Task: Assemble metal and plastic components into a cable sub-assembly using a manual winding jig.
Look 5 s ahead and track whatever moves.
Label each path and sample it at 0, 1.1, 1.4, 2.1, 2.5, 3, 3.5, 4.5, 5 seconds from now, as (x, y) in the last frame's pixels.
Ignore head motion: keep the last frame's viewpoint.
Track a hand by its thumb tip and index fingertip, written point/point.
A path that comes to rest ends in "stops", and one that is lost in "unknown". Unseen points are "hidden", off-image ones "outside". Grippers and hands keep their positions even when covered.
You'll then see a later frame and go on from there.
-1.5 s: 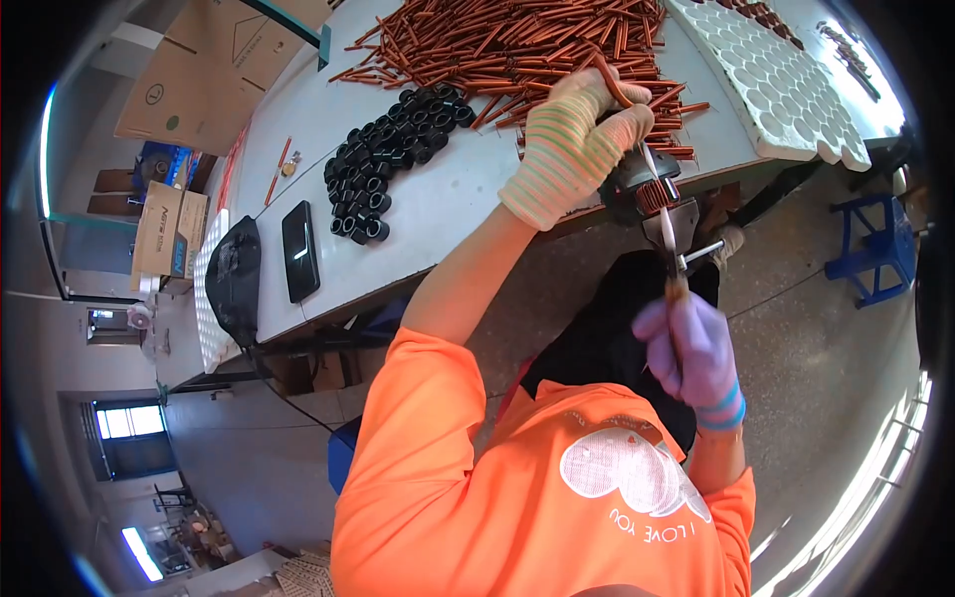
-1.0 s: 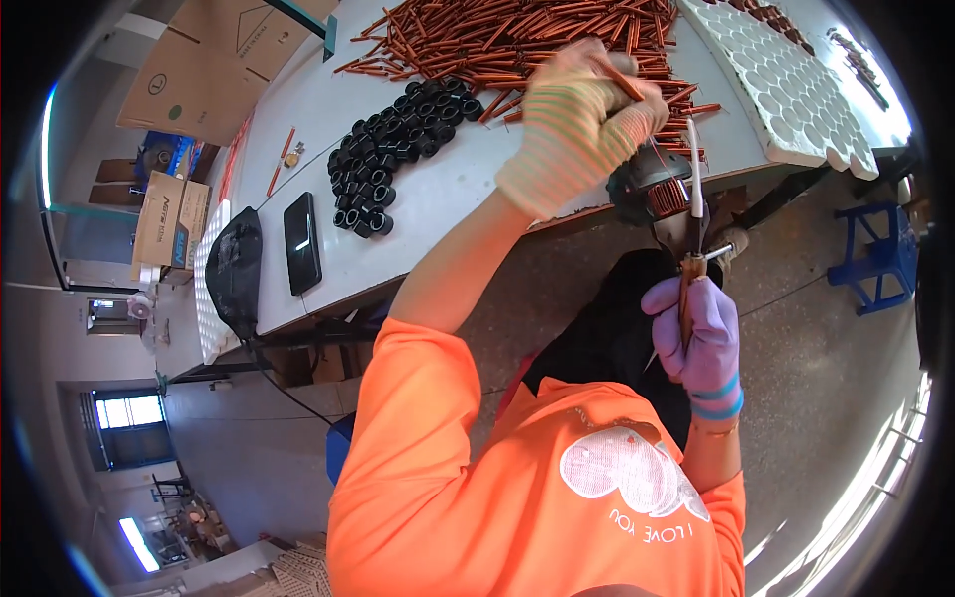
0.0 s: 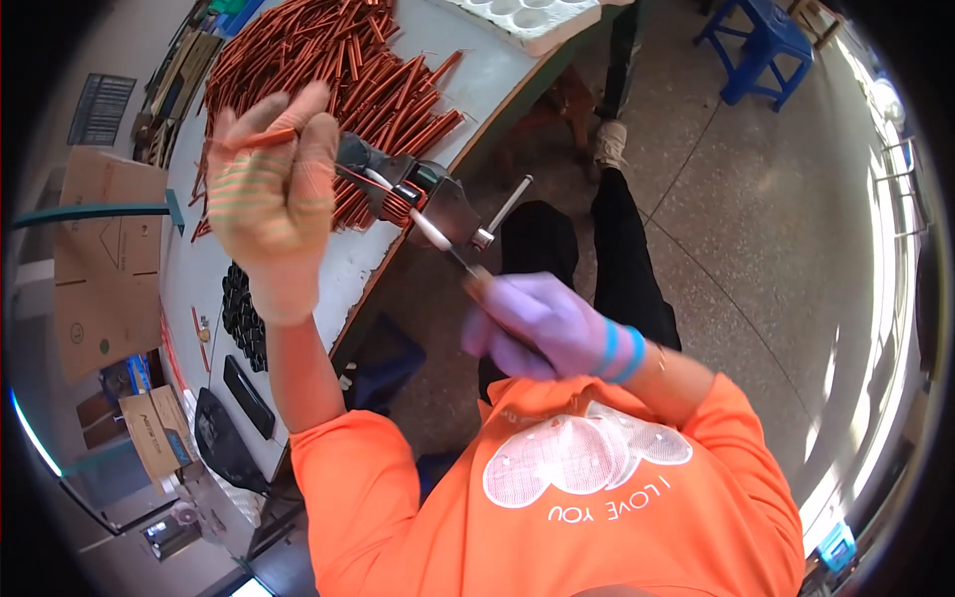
wooden-handled hook tool with white shaft: (463, 266) (452, 266) (544, 346) (456, 267) (653, 267) (444, 267) (544, 312) (536, 328) (501, 358)
coiled copper wire strand: (266, 139) (296, 162) (509, 241) (310, 148) (506, 200) (311, 131) (351, 114) (453, 86) (352, 96)
left hand: (362, 141)/(349, 99) (361, 153)/(345, 116) (431, 178)/(430, 124) (377, 158)/(359, 107) (480, 184)/(539, 143) (338, 125)/(347, 85) (452, 73)/(499, 52) (435, 78)/(471, 52) (354, 149)/(356, 100)
right hand: (485, 281)/(484, 353) (488, 292)/(496, 381) (579, 355)/(569, 430) (495, 286)/(494, 385) (624, 309)/(603, 326) (470, 283)/(459, 374) (565, 337)/(565, 392) (549, 354)/(550, 396) (534, 380)/(530, 417)

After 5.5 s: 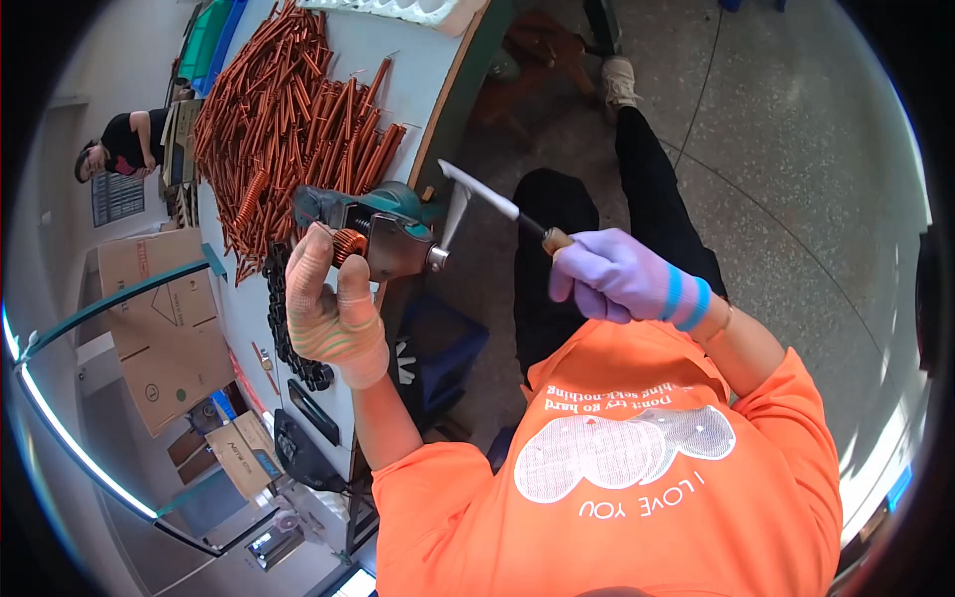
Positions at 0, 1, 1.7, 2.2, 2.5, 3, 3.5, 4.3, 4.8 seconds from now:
wooden-handled hook tool with white shaft: (537, 228) (366, 219) (341, 246) (343, 221) (553, 252) (507, 329) (455, 325) (417, 304) (653, 350)
coiled copper wire strand: (252, 201) (457, 384) (475, 318) hidden hidden hidden hidden (291, 202) (525, 295)
left hand: (363, 259)/(323, 239) (436, 341)/(457, 308) (329, 240)/(296, 175) (319, 188)/(304, 133) (339, 195)/(301, 117) (314, 115)/(296, 50) (305, 108)/(293, 56) (320, 197)/(296, 164) (417, 258)/(431, 213)
right hand: (564, 278)/(569, 317) (414, 260)/(411, 263) (416, 267)/(405, 258) (402, 257)/(407, 239) (555, 301)/(546, 305) (533, 360)/(530, 403) (490, 341)/(470, 423) (450, 338)/(430, 410) (663, 385)/(663, 387)

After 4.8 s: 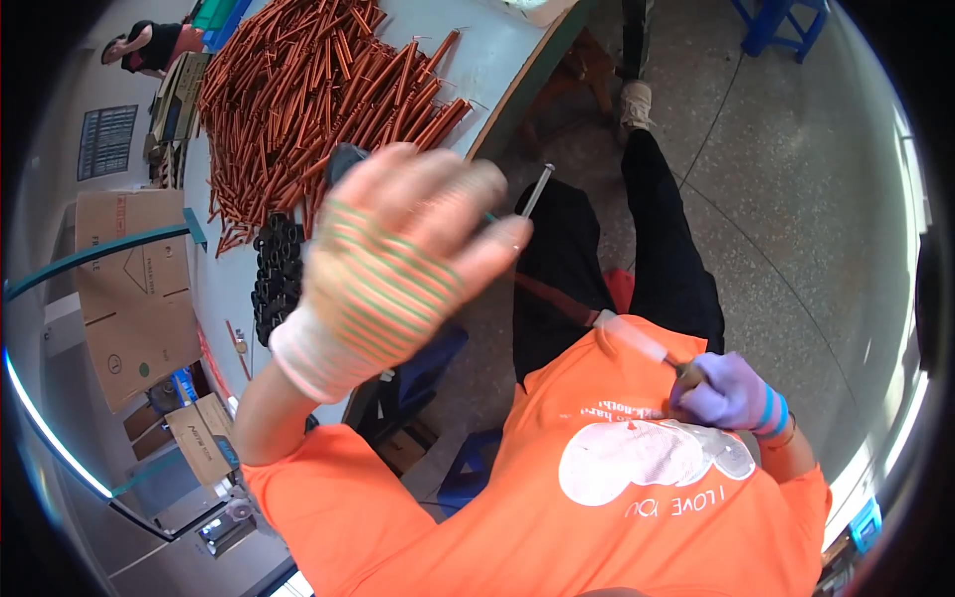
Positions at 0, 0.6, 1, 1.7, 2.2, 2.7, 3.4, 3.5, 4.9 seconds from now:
wooden-handled hook tool with white shaft: (675, 363) (490, 293) (587, 323) (595, 327) (511, 284) (488, 275) (585, 317) (643, 367) (591, 306)
coiled copper wire strand: (555, 297) (333, 79) (455, 234) (455, 240) (361, 181) (252, 177) (454, 237) (561, 314) (459, 230)
left hand: (479, 240)/(526, 192) (379, 122)/(393, 83) (362, 132)/(318, 80) (360, 179)/(358, 148) (362, 181)/(334, 148) (382, 178)/(371, 118) (315, 187)/(311, 148) (437, 216)/(416, 144) (405, 162)/(367, 134)
right hand: (683, 397)/(681, 398) (527, 326)/(512, 404) (616, 368)/(619, 393) (628, 368)/(630, 395) (536, 324)/(540, 367) (518, 317)/(525, 363) (613, 351)/(623, 377) (652, 390)/(650, 411) (618, 346)/(616, 342)

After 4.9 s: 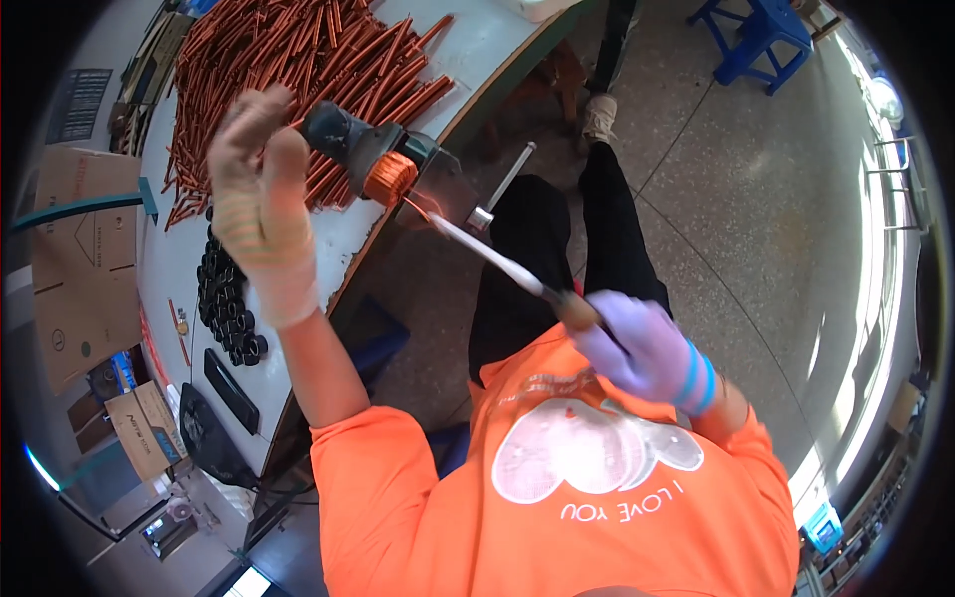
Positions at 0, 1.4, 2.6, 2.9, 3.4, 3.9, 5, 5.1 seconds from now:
wooden-handled hook tool with white shaft: (554, 297) (667, 350) (565, 268) (566, 299) (543, 270) (587, 282) (472, 354) (475, 333)
copper-wound ring core: (389, 178) (389, 178) (389, 178) (389, 178) (389, 178) outside hidden hidden
coiled copper wire strand: (419, 210) (506, 289) hidden hidden hidden hidden hidden hidden
left hand: (381, 123)/(342, 93) (479, 210)/(469, 164) (365, 189)/(350, 174) (349, 170)/(323, 138) (393, 256)/(378, 192) outside (270, 312)/(254, 281) (268, 265)/(248, 234)
right hand: (582, 338)/(579, 335) (664, 381)/(659, 375) (572, 315)/(572, 311) (586, 363)/(582, 345) (570, 312)/(574, 316) (599, 319)/(592, 322) (514, 380)/(510, 395) (509, 366)/(505, 383)

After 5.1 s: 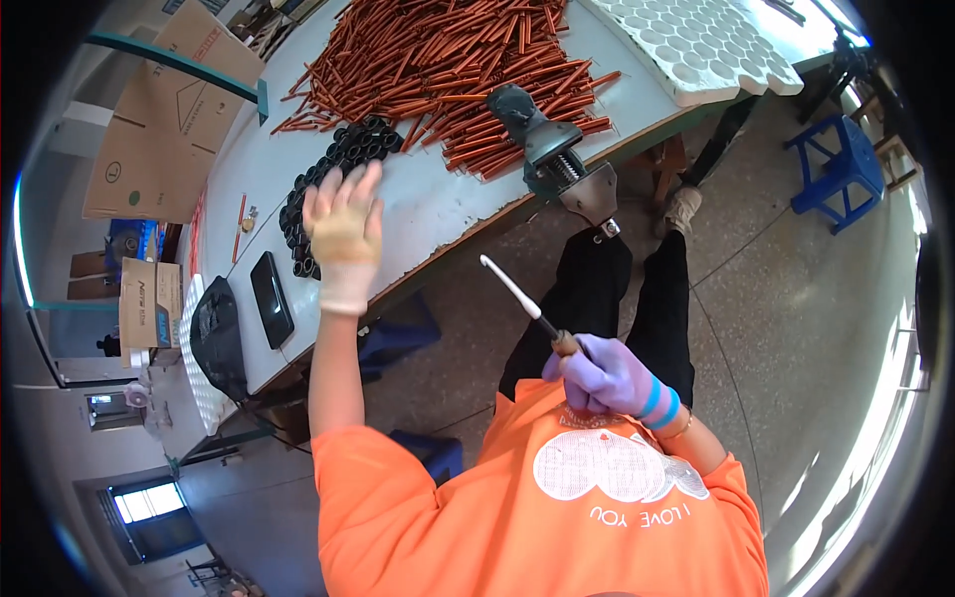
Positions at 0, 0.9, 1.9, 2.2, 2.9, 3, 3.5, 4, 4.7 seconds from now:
wooden-handled hook tool with white shaft: (549, 328) (553, 384) (596, 288) (621, 263) (630, 222) (631, 217) (634, 200) (762, 296) (743, 377)
black ring core: hidden (478, 225) (561, 166) (572, 169) stops
left hand: (378, 204)/(379, 169) (486, 251)/(469, 213) (542, 190)/(544, 144) (544, 219)/(535, 165) (615, 327)/(627, 305) (609, 319)/(620, 298) (625, 283)/(613, 224) (693, 322)/(691, 278) (702, 340)/(691, 273)
right hand: (569, 365)/(556, 382) (573, 420)/(567, 416) (624, 305)/(618, 329) (627, 299)/(613, 320) (614, 125)/(617, 109) (601, 114)/(604, 100) (648, 216)/(650, 200) (718, 316)/(729, 273) (718, 336)/(730, 305)

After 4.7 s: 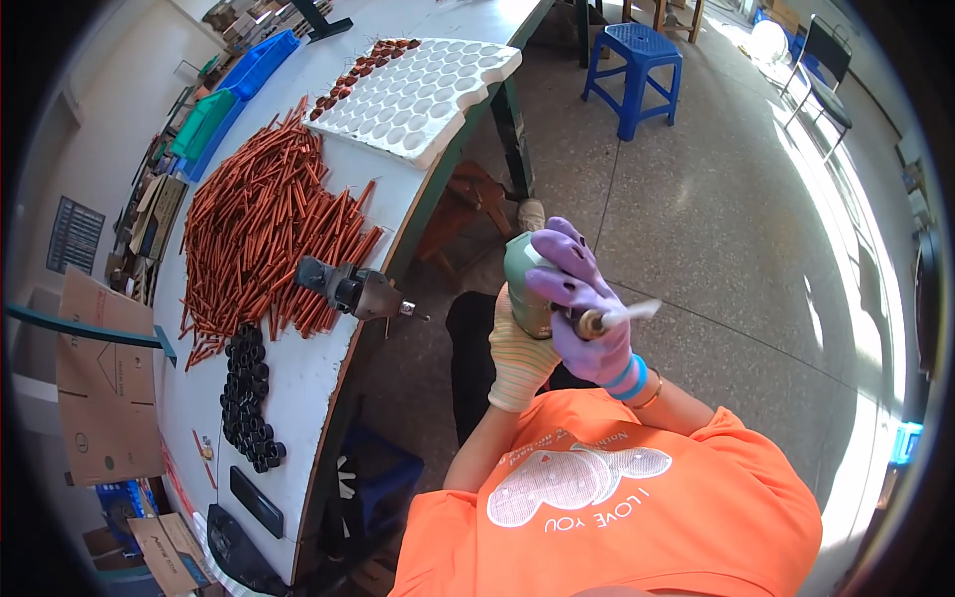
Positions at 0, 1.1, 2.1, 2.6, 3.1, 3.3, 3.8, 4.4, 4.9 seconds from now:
wooden-handled hook tool with white shaft: (600, 321) hidden hidden hidden hidden hidden hidden (626, 253) (549, 349)
green flip-top bottle: (528, 284) (400, 399) hidden hidden hidden hidden (469, 342) (518, 381) (501, 359)
left hand: (570, 319)/(527, 278) (357, 268)/(239, 217) unknown
right hand: (556, 311)/(533, 285) (551, 343)/(543, 348) (547, 332)/(544, 342) (548, 332)/(545, 342) (547, 327)/(540, 330) (556, 340)/(548, 340) (476, 322)/(445, 304) (558, 334)/(509, 284) (515, 366)/(482, 328)

